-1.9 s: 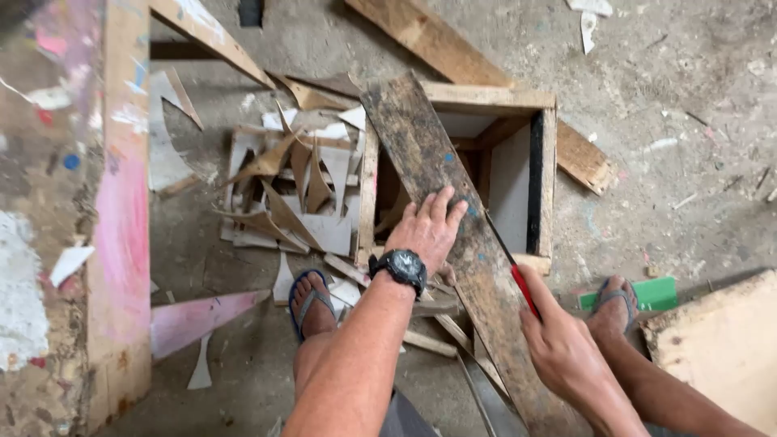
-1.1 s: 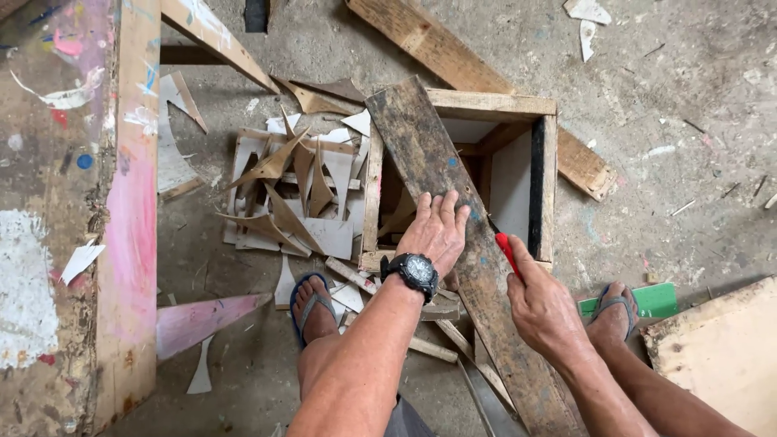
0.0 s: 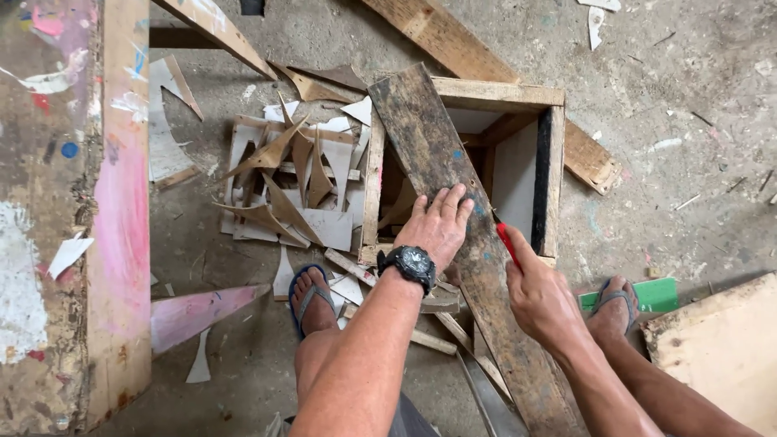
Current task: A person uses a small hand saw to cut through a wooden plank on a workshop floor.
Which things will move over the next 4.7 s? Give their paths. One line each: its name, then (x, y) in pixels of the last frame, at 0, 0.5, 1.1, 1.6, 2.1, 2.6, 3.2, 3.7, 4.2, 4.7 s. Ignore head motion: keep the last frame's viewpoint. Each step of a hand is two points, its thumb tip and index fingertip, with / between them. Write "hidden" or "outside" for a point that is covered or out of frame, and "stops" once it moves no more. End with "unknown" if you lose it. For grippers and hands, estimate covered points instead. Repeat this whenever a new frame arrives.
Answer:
small hand saw with red handle: (501, 228) (516, 248) (560, 329) (511, 240) (510, 244) (563, 337) (524, 264) (509, 232) (559, 334) (501, 225)
left hand: (427, 232)/(470, 199) (430, 234)/(473, 198) (453, 274)/(471, 197) (436, 249)/(473, 197) (430, 245)/(472, 201) (446, 263)/(473, 202) (441, 261)/(472, 197) (432, 241)/(475, 200) (449, 269)/(472, 198) (439, 251)/(465, 201)
right hand: (513, 263)/(504, 225) (534, 294)/(517, 250) (580, 385)/(576, 332) (524, 280)/(512, 240) (522, 284)/(510, 243) (556, 343)/(543, 295) (534, 312)/(528, 263) (521, 267)/(508, 236) (590, 391)/(571, 333) (508, 263)/(501, 222)

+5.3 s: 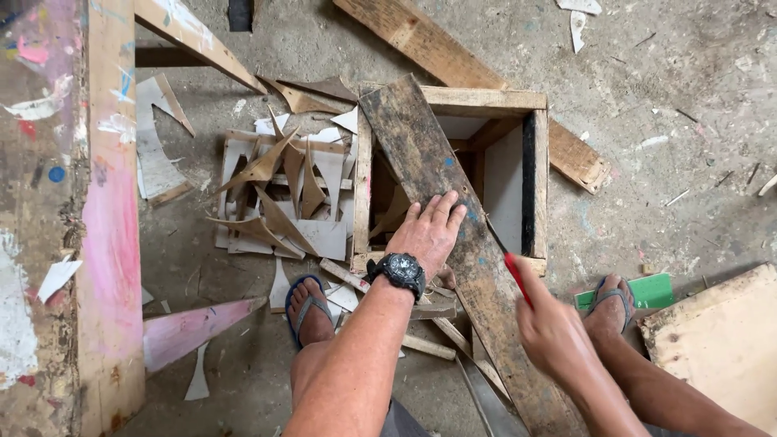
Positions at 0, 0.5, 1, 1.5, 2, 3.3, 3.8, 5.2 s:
small hand saw with red handle: (507, 257) (538, 305) (494, 236) (544, 319) (507, 258) (507, 260) (541, 314) (501, 246)
left hand: (419, 242)/(463, 205) (441, 273)/(463, 204) (435, 255)/(460, 208) (444, 275)/(463, 203) (436, 269)/(463, 204) (438, 270)/(462, 203) (447, 281)/(463, 204) (440, 261)/(464, 206)
right hand: (525, 300)/(510, 260) (555, 361)/(545, 306) (501, 273)/(494, 234) (565, 376)/(556, 318) (521, 300)/(506, 260) (522, 302)/(507, 264) (560, 371)/(550, 316) (510, 282)/(499, 237)

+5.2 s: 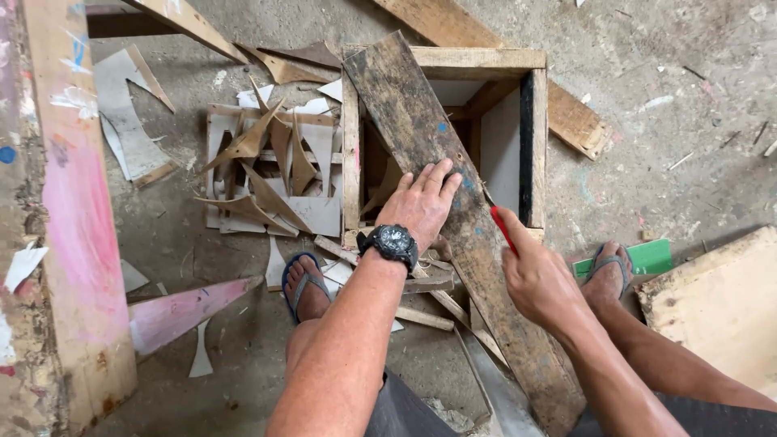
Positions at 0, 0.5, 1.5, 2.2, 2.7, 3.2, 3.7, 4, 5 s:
small hand saw with red handle: (495, 212) (502, 226) (488, 206) (490, 207) (549, 293) (487, 204) (549, 291) (492, 202) (486, 199)
left hand: (434, 232)/(458, 174) (436, 242)/(458, 171) (437, 234)/(459, 176) (437, 231)/(457, 175) (439, 245)/(457, 170) (426, 235)/(456, 172) (448, 254)/(458, 168) (431, 220)/(456, 173) (420, 203)/(457, 167)
right hand: (504, 250)/(493, 204) (517, 268)/(502, 225) (496, 243)/(485, 199) (497, 244)/(486, 201) (569, 350)/(559, 293) (499, 235)/(489, 197) (567, 351)/(558, 293) (500, 242)/(489, 202) (501, 229)/(494, 189)

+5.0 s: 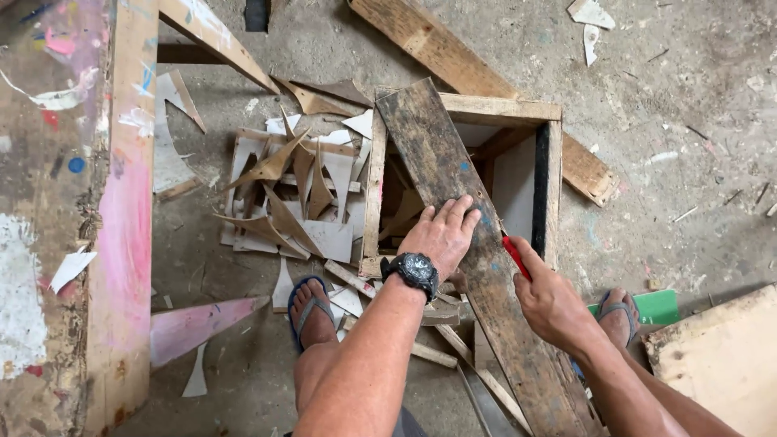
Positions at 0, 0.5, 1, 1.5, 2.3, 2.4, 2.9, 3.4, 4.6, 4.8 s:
small hand saw with red handle: (507, 243) (563, 323) (528, 273) (515, 254) (515, 255) (509, 250) (578, 344) (516, 252) (581, 348) (551, 301)
left hand: (439, 241)/(477, 209) (465, 288)/(482, 212) (455, 275)/(481, 212) (452, 262)/(480, 211) (458, 276)/(481, 211) (449, 259)/(476, 216) (466, 287)/(481, 211) (447, 252)/(482, 212) (457, 273)/(482, 214) (459, 272)/(484, 214)
right hand: (521, 274)/(514, 234) (598, 377)/(569, 321) (545, 315)/(527, 271) (532, 291)/(519, 258) (526, 290)/(515, 254) (520, 287)/(510, 245) (599, 398)/(595, 344) (527, 283)/(517, 247) (599, 414)/(595, 342) (557, 352)/(550, 295)

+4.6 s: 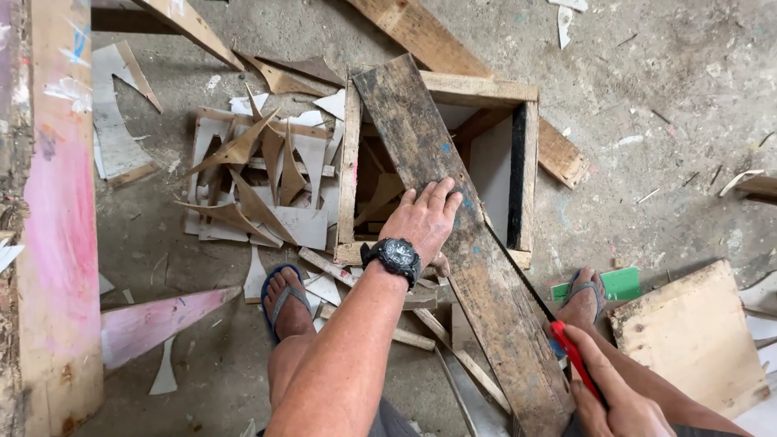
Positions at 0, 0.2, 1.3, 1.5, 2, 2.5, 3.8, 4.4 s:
small hand saw with red handle: (555, 324) (526, 279) (489, 229) (510, 260) (493, 238) (538, 294) (489, 232) (507, 247)
left hand: (433, 254)/(458, 194) (435, 254)/(460, 194) (421, 226)/(457, 193) (441, 273)/(459, 193) (436, 263)/(457, 198) (434, 259)/(460, 194) (418, 228)/(456, 192) (438, 243)/(474, 197)
right hand: (571, 387)/(568, 318) (532, 329)/(526, 273) (501, 259)/(492, 222) (527, 299)/(511, 257) (505, 285)/(493, 250) (502, 268)/(491, 227) (502, 263)/(493, 225) (517, 281)/(514, 237)

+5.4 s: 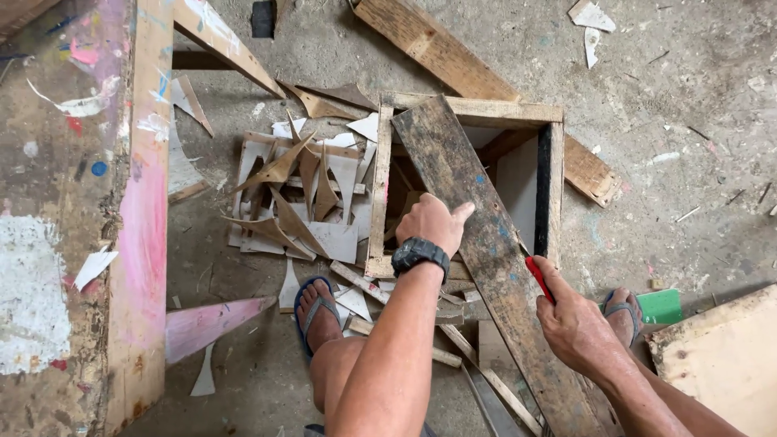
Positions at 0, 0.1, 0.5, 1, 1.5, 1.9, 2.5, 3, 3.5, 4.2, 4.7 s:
small hand saw with red handle: (529, 261) (529, 261) (504, 236) (501, 237) (493, 227) (531, 279) (499, 235) (534, 271) (502, 235) (508, 243) (501, 231)
dark weathered plank with blue paint spots: (500, 269) (501, 268) (478, 249) (482, 253) (481, 247) stops
left hand: (472, 203)/(438, 214) (470, 199)/(438, 203) (432, 173)/(406, 177) (464, 207)/(432, 225) (453, 190)/(424, 204) (447, 185)/(428, 206) (449, 189)/(433, 212) (450, 187)/(433, 207) (455, 189)/(431, 209) (467, 192)/(414, 196) (466, 189)/(413, 194)
right hand: (546, 296)/(539, 250) (545, 296)/(535, 250) (514, 278)/(505, 235) (506, 273)/(500, 230) (497, 262)/(496, 222) (543, 321)/(532, 280) (513, 269)/(506, 231) (553, 310)/(544, 273) (515, 267)/(506, 231) (521, 279)/(510, 244) (514, 267)/(505, 235)

